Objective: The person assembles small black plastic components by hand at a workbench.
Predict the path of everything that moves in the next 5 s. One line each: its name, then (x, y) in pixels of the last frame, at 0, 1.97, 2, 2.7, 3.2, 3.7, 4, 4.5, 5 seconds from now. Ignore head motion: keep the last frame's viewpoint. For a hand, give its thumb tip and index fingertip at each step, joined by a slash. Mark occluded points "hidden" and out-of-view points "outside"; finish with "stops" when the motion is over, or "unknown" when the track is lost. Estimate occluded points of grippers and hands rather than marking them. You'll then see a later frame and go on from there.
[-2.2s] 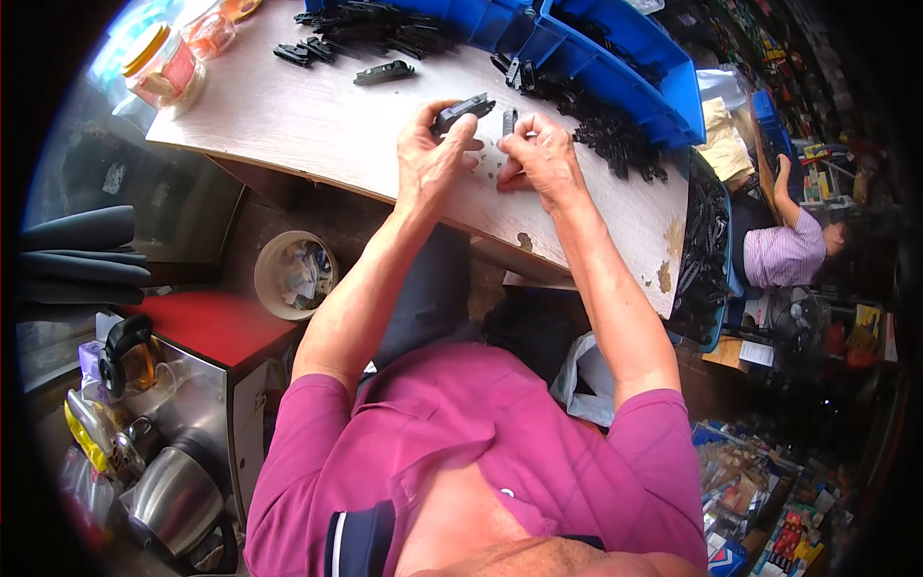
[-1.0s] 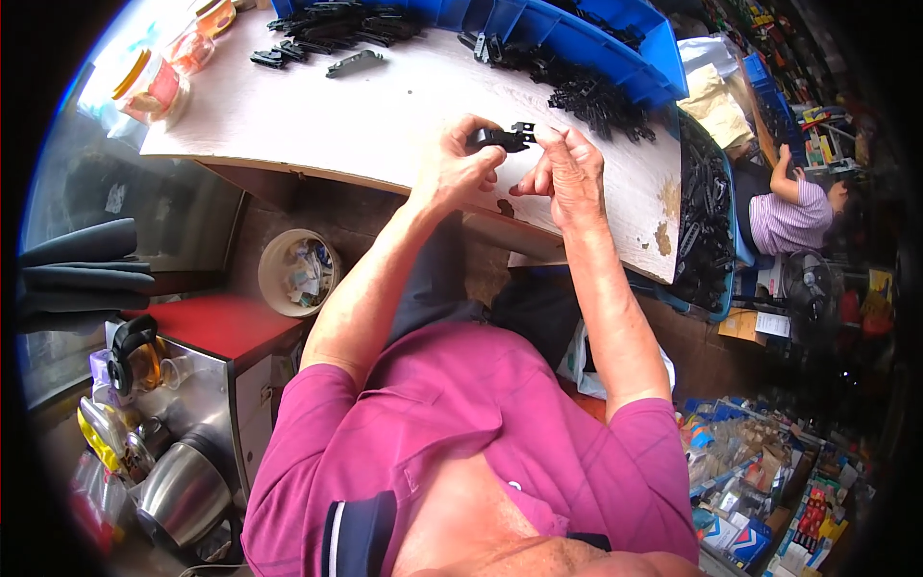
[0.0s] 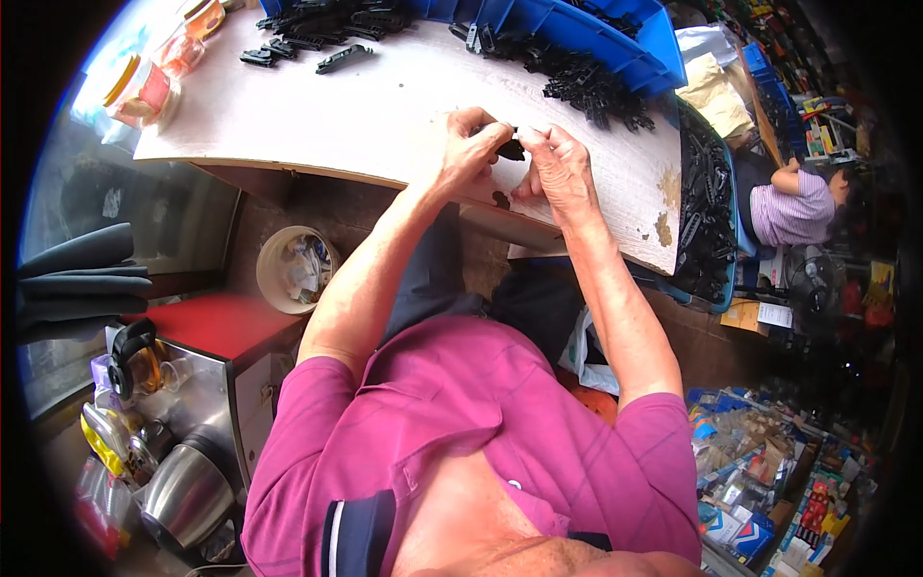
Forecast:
small black plastic clip: hidden hidden hidden (598, 125) (577, 136) (576, 146) stops
left hand: (507, 129)/(501, 139) (483, 62)/(474, 54) (485, 63)/(475, 53) (491, 76)/(490, 67) (552, 152)/(553, 136) (570, 149)/(570, 141) (572, 147)/(577, 136) (578, 160)/(581, 142) (373, 59)/(352, 51)
right hand: (526, 135)/(521, 147) (624, 143)/(625, 150) (620, 140)/(622, 147) (598, 135)/(603, 144) (596, 147)/(601, 146) (579, 138)/(584, 139) (592, 140)/(593, 149) (601, 148)/(599, 155) (591, 154)/(590, 161)

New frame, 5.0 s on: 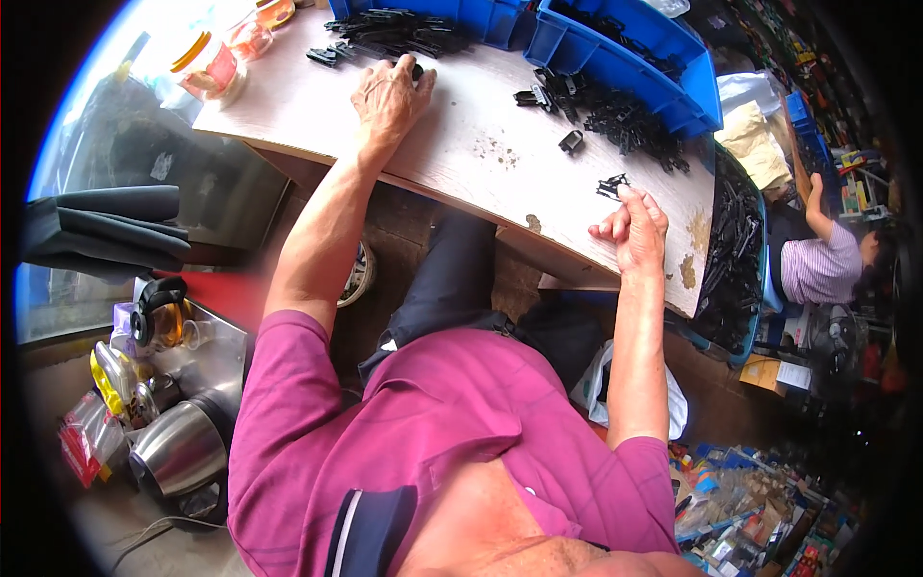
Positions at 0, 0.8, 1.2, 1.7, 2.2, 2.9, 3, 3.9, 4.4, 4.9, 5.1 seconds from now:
long black plastic housing: (412, 72) (551, 168) (560, 181) (559, 186) (556, 175) (538, 154) (531, 150) (552, 181) (565, 185) (662, 218) hidden
black plastic U-shaped cover: (571, 143) (571, 143) (571, 143) (571, 143) (571, 143) (574, 149) (576, 160) (571, 181) (576, 188) (673, 228) hidden
small black plastic clip: (616, 183) (579, 171) (578, 185) (573, 188) hidden hidden hidden hidden hidden hidden hidden
small black plastic clip: (606, 192) (606, 192) (606, 192) (606, 192) (606, 192) (606, 192) (606, 192) (606, 192) (606, 192) (651, 195) (655, 197)
left hand: (430, 75)/(411, 65) (551, 178)/(550, 160) (558, 195)/(563, 178) (561, 197)/(566, 177) (553, 169)/(551, 165) (546, 163)/(538, 143) (542, 159)/(533, 142) (555, 193)/(556, 172) (560, 181)/(558, 180) (624, 192)/(619, 183) (611, 184)/(614, 176)
right hand: (624, 189)/(623, 197) (603, 171)/(600, 181) (596, 180)/(597, 193) (588, 183)/(592, 194) (586, 161)/(591, 167) (579, 144)/(580, 149) (590, 152)/(589, 160) (594, 174)/(583, 187) (592, 183)/(577, 199) (685, 227)/(670, 237) (751, 236)/(733, 238)

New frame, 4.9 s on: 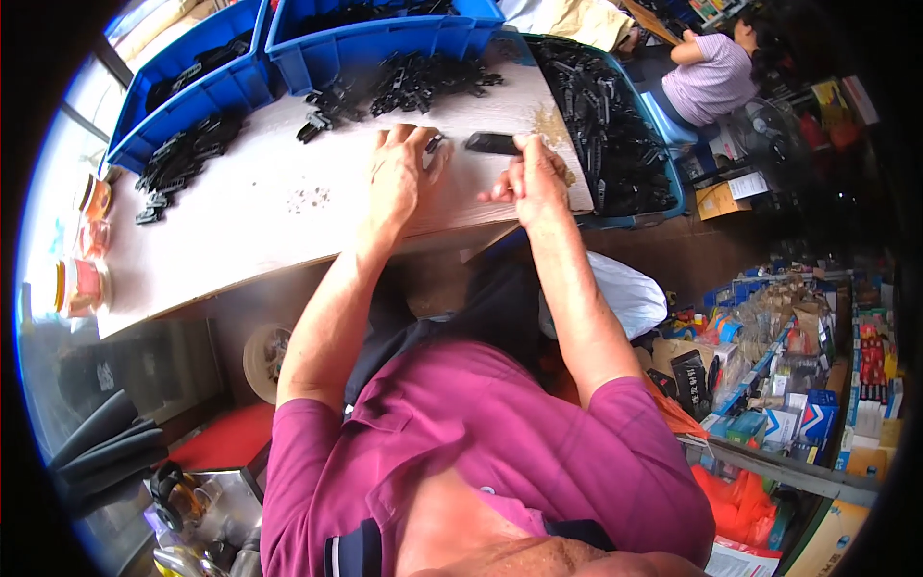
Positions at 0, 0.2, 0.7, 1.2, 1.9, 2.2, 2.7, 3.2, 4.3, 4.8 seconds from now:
small black plastic clip: (434, 143) (438, 141) (448, 138) (434, 161) (420, 173) (421, 174) (422, 175) (425, 173) (389, 177) (388, 180)
long black plastic housing: hidden hidden hidden hidden hidden (221, 156) (249, 167) (257, 169) (385, 179) (383, 185)
left hand: (441, 146)/(434, 141) (432, 145)/(431, 136) (444, 140)/(449, 148) (434, 143)/(440, 154) (227, 161)/(222, 139) (252, 177)/(249, 159) (240, 179)/(240, 151) (255, 182)/(243, 167) (391, 193)/(388, 176) (387, 201)/(388, 179)
right hand: (523, 135)/(515, 154) (601, 96)/(584, 109) (464, 136)/(453, 156) (445, 153)/(446, 152) (442, 155)/(446, 161) (440, 160)/(443, 161) (442, 160)/(444, 162) (446, 156)/(449, 163) (408, 156)/(414, 163) (405, 163)/(415, 169)

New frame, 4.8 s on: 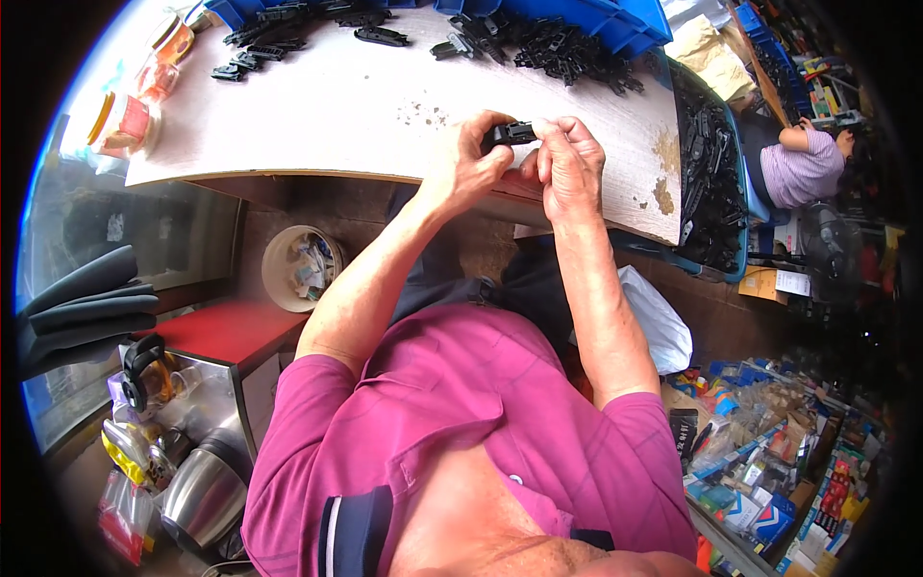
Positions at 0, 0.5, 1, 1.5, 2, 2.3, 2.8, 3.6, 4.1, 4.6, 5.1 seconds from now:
long black plastic housing: (506, 134) (487, 131) (446, 108) (449, 83) (465, 86) (487, 106) (496, 123) (502, 133) (692, 121) hidden hidden
black plastic U-shaped cover: hidden hidden hidden (498, 94) (496, 118) (520, 111) (514, 120) (516, 135) (698, 131) hidden hidden
left hand: (503, 151)/(510, 131) (506, 125)/(506, 123) (460, 118)/(448, 99) (463, 91)/(455, 75) (479, 97)/(469, 80) (488, 119)/(488, 96) (500, 136)/(503, 115) (500, 124)/(500, 130) (510, 138)/(510, 135) (513, 139)/(510, 138) (518, 140)/(513, 138)
right hand: (540, 123)/(547, 134) (526, 118)/(535, 125) (493, 60)/(506, 59) (507, 88)/(508, 102) (518, 106)/(507, 120) (546, 92)/(530, 112) (531, 106)/(528, 120) (531, 114)/(521, 140) (710, 132)/(690, 140) (642, 89)/(645, 105) (644, 99)/(643, 106)

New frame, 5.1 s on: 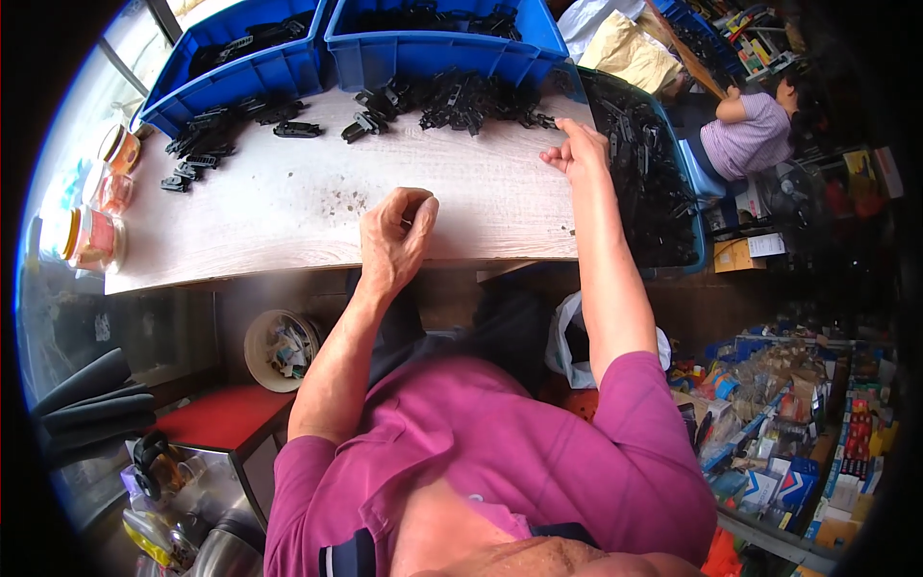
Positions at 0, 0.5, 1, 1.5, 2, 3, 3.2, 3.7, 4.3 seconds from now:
long black plastic housing: (298, 130) (298, 130) (298, 130) (298, 130) (320, 139) (412, 198) (400, 196) (335, 184) (337, 184)
small black plastic clip: (547, 121) (471, 155) (458, 174) (447, 184) (449, 179) (427, 190) hidden hidden hidden
black plastic U-shaped cover: hidden hidden hidden hidden hidden hidden hidden (374, 121) (391, 132)
left hand: (432, 204)/(429, 203) (471, 159)/(472, 156) (441, 163)/(449, 164) (347, 134)/(341, 113) (321, 151)/(314, 132) (422, 197)/(419, 174) (409, 194)/(411, 187) (347, 192)/(337, 177) (348, 192)/(339, 174)
right hand: (558, 120)/(559, 127) (486, 167)/(484, 175) (469, 165)/(473, 169) (461, 175)/(463, 183) (466, 171)/(467, 180) (439, 180)/(444, 186) (428, 179)/(437, 182) (384, 127)/(401, 123) (400, 138)/(409, 141)

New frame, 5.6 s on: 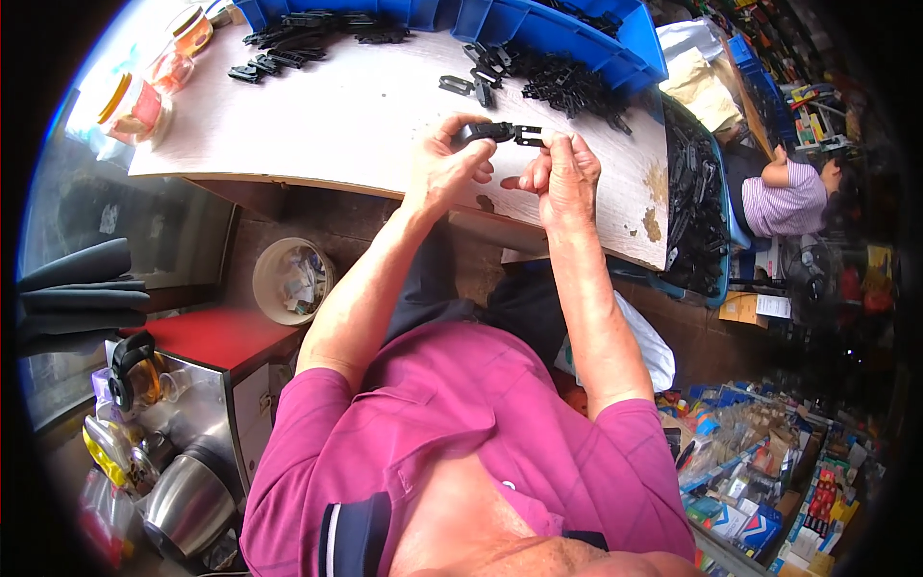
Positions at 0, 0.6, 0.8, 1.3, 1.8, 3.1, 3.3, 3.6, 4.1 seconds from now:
long black plastic housing: (489, 133) (495, 151) (496, 148) (508, 153) (593, 154) hidden hidden hidden hidden
black plastic U-shaped cover: (529, 136) (515, 150) (516, 152) (519, 156) (607, 162) hidden hidden hidden hidden
small black plastic clip: hidden hidden hidden hidden hidden (604, 140) (569, 149) (553, 144) (525, 167)
left hand: (489, 140)/(486, 123) (498, 164)/(503, 152) (505, 160)/(504, 153) (503, 146)/(503, 153) (524, 162)/(522, 161) (532, 161)/(529, 154) (556, 152)/(553, 143) (554, 153)/(551, 149) (510, 148)/(505, 127)
right hand: (548, 132)/(543, 147) (534, 142)/(536, 159) (531, 144)/(534, 160) (534, 142)/(519, 165) (620, 159)/(606, 177) (610, 152)/(602, 156) (577, 161)/(566, 168) (558, 161)/(550, 164) (543, 157)/(541, 164)

